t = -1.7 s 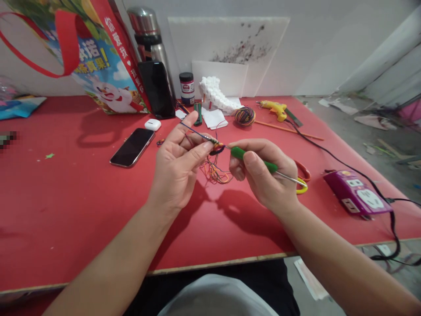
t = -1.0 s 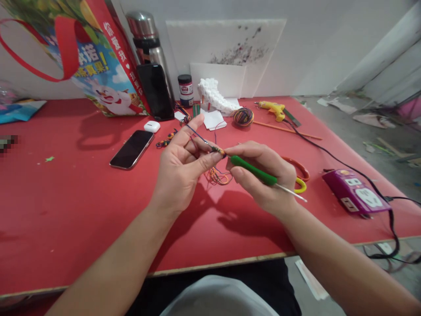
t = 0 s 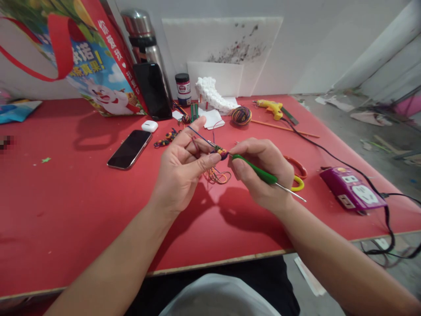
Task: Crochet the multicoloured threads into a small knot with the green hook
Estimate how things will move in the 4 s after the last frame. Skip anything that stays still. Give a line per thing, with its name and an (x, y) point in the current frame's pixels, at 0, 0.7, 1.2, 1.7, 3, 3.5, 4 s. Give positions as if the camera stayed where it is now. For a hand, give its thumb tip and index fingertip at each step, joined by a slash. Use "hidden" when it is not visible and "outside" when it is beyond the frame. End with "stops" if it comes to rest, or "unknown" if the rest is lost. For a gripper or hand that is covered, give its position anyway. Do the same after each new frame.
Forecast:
green crochet hook: (255, 169) (251, 175) (243, 180) (233, 173) (244, 168) (244, 171) (243, 173)
multicoloured thread with small crocheted knot: (220, 154) (222, 156) (219, 158) (212, 155) (218, 152) stops
left hand: (225, 154)/(209, 123) (227, 156)/(211, 122) (231, 157)/(217, 128) (219, 149)/(209, 130) (230, 154)/(217, 140) stops
right hand: (232, 163)/(229, 156) (226, 168)/(228, 164) (225, 170)/(223, 164) (219, 172)/(218, 157) (224, 163)/(225, 156) (224, 164)/(225, 159) (223, 167)/(222, 156)

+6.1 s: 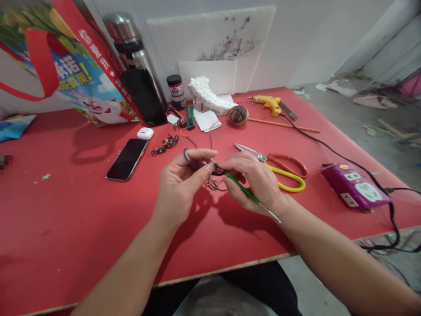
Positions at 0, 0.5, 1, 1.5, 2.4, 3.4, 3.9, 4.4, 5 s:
green crochet hook: (242, 188) (245, 182) (245, 183) (236, 182) (225, 179) (229, 169) (228, 166) (227, 168) (209, 158)
multicoloured thread with small crocheted knot: (216, 170) (219, 169) (218, 170) (212, 168) (203, 170) (204, 163) (205, 161) (201, 162) (189, 155)
left hand: (218, 163)/(213, 155) (222, 168)/(215, 151) (221, 167)/(215, 150) (218, 163)/(209, 150) (216, 165)/(199, 143) (217, 164)/(196, 140) (212, 161)/(191, 133) (214, 164)/(197, 132) (196, 155)/(176, 124)
right hand: (222, 181)/(219, 171) (222, 178)/(223, 170) (222, 179)/(221, 172) (223, 185)/(214, 171) (222, 180)/(209, 171) (223, 172)/(219, 160) (225, 165)/(218, 155) (222, 169)/(215, 162) (206, 158)/(198, 156)

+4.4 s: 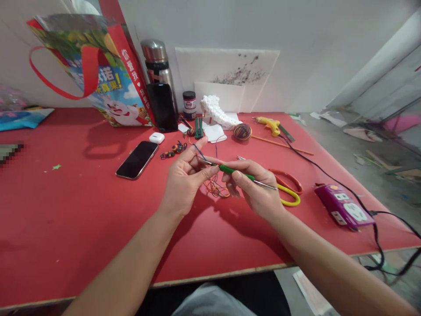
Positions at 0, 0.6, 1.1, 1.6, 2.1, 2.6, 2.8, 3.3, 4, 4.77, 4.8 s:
green crochet hook: (237, 173) (222, 163) (225, 170) (223, 171) (225, 169) (227, 167) stops
multicoloured thread with small crocheted knot: (213, 167) (202, 159) (206, 163) (205, 163) (203, 162) (202, 161) (201, 159) (199, 159) (197, 158) stops
left hand: (226, 169)/(211, 140) (211, 159)/(192, 132) (213, 161)/(192, 132) (211, 163)/(198, 133) (207, 159)/(190, 130) (205, 157)/(189, 130) (205, 157)/(188, 130) (202, 156)/(186, 128) (201, 157)/(187, 130) (198, 157)/(183, 129) (198, 157)/(182, 130)
right hand: (233, 174)/(225, 167) (220, 162)/(212, 160) (219, 170)/(213, 163) (220, 174)/(211, 165) (225, 166)/(216, 161) (227, 163)/(217, 160) stops

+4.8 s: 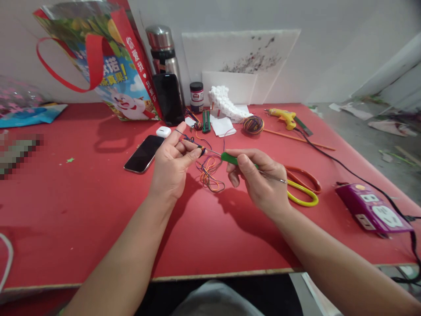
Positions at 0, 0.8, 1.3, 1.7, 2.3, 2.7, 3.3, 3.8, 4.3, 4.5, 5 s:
green crochet hook: (238, 162) (240, 163) (239, 164) (242, 163) (244, 157) (248, 155) (248, 156) (248, 156) (252, 156) (254, 156) (257, 158)
multicoloured thread with small crocheted knot: (201, 152) (199, 152) (198, 151) (200, 153) (205, 153) (211, 151) (211, 151) (211, 152) (209, 154) (208, 155) (207, 159)
left hand: (204, 151)/(188, 122) (201, 150)/(190, 121) (200, 149)/(194, 124) (204, 151)/(203, 129) (212, 151)/(205, 128) (217, 151)/(207, 127) (220, 155)/(207, 128) (223, 156)/(209, 128) (217, 156)/(210, 124) (217, 156)/(213, 124) (214, 155)/(215, 132)
right hand: (238, 156)/(227, 157) (238, 157)/(229, 158) (235, 157)/(227, 161) (240, 156)/(231, 158) (246, 149)/(235, 150) (249, 146)/(238, 148) (250, 144)/(239, 147) (251, 146)/(240, 147) (253, 146)/(245, 149) (256, 146)/(247, 149) (259, 148)/(249, 153)

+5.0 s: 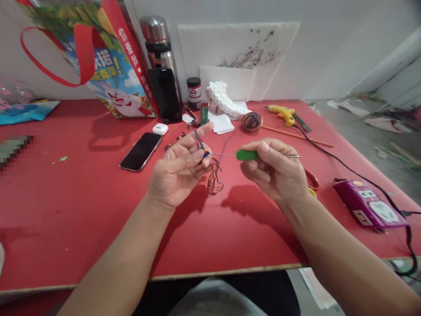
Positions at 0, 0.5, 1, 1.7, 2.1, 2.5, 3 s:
green crochet hook: (255, 155) (255, 150) (259, 150) (267, 144) (275, 140) (252, 154) (235, 165)
multicoloured thread with small crocheted knot: (205, 156) (212, 152) (208, 150) (216, 155) (217, 156) (214, 157) (202, 153)
left hand: (212, 152)/(212, 128) (222, 154)/(212, 125) (214, 150)/(202, 123) (226, 159)/(214, 132) (225, 157)/(217, 135) (224, 159)/(216, 142) (210, 154)/(205, 140)
right hand: (257, 144)/(247, 150) (258, 138)/(246, 143) (256, 140)/(247, 145) (254, 133)/(251, 139) (266, 130)/(261, 130) (244, 143)/(232, 150) (239, 168)/(229, 166)

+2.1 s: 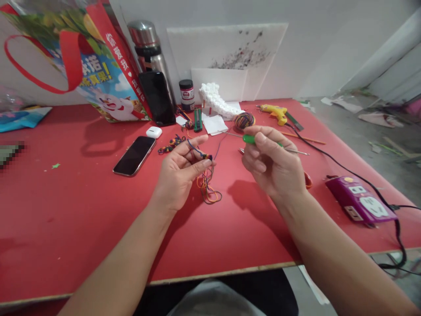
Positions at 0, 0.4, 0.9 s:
green crochet hook: (261, 142) (241, 156) (229, 166)
multicoloured thread with small crocheted knot: (207, 159) (205, 159) (194, 156)
left hand: (215, 160)/(207, 138) (215, 162)/(208, 144) (202, 156)/(196, 143)
right hand: (252, 132)/(248, 133) (231, 146)/(222, 153) (233, 169)/(224, 167)

